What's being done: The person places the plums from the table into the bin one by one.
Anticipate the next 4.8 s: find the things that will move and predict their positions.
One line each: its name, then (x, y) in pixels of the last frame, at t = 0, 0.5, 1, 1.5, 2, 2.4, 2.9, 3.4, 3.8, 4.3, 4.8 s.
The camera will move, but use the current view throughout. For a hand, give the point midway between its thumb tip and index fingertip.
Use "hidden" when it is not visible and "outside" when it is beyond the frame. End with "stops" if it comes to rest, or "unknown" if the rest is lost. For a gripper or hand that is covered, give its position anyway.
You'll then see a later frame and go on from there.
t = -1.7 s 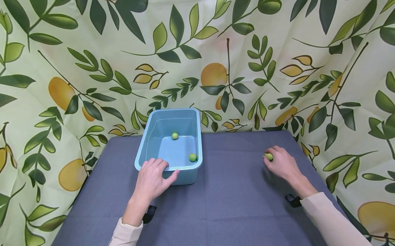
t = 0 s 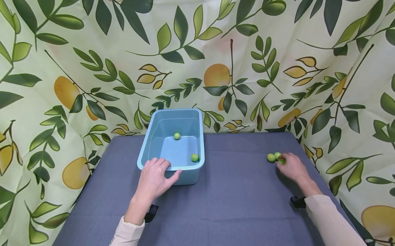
green plum: (282, 161) (283, 162) (281, 165) (275, 164) (268, 163) (263, 163) (257, 162) (251, 162) (246, 161) (241, 158) (235, 156)
right hand: (282, 162) (285, 164) (283, 166) (276, 165) (270, 164) (265, 163) (259, 162) (254, 163) (248, 162) (242, 159) (236, 156)

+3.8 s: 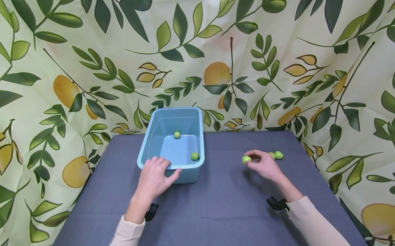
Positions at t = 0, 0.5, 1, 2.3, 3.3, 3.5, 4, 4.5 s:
green plum: (246, 160) (241, 157) (235, 155) (217, 147) (203, 145) (200, 144) (193, 151) (186, 158)
right hand: (248, 161) (242, 158) (236, 155) (218, 147) (202, 145) (199, 145) (199, 146) (209, 147)

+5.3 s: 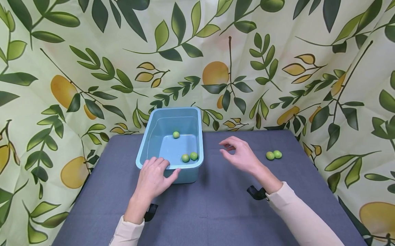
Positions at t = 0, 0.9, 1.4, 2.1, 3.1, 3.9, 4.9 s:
right hand: (222, 149) (241, 150) (251, 149) (269, 147) (279, 153) (280, 160) (277, 156)

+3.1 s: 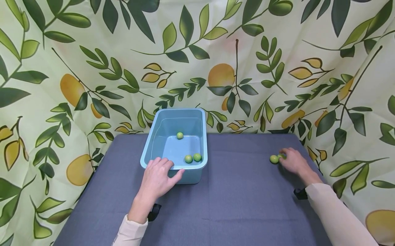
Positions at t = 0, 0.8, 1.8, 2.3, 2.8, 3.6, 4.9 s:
green plum: (282, 156) (282, 162) (281, 160) (277, 159) (270, 155) (257, 151) (231, 148)
right hand: (284, 156) (284, 163) (281, 160) (277, 157) (270, 155) (257, 151) (231, 149)

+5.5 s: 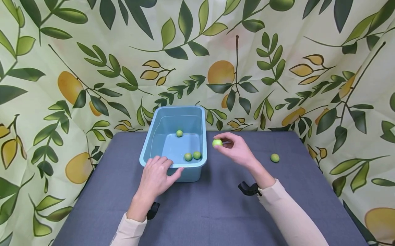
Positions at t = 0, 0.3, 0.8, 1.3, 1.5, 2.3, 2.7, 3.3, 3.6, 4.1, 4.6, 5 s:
green plum: (217, 143) (213, 143) (206, 142) (177, 163) stops
right hand: (217, 144) (212, 143) (203, 142) (202, 141) (206, 141) (224, 143) (231, 145) (243, 147) (251, 146) (263, 145) (273, 149) (277, 153)

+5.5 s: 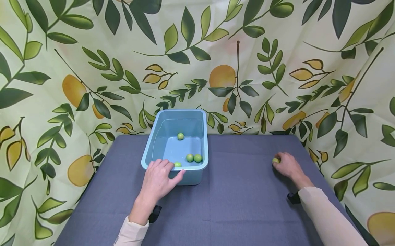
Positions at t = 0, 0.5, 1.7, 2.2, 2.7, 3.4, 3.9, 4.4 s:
green plum: (276, 161) (274, 162) (258, 162) (250, 163) (244, 164) (237, 163) (232, 160) (225, 156)
right hand: (278, 161) (277, 162) (260, 162) (252, 164) (246, 165) (238, 164) (232, 161) (225, 157)

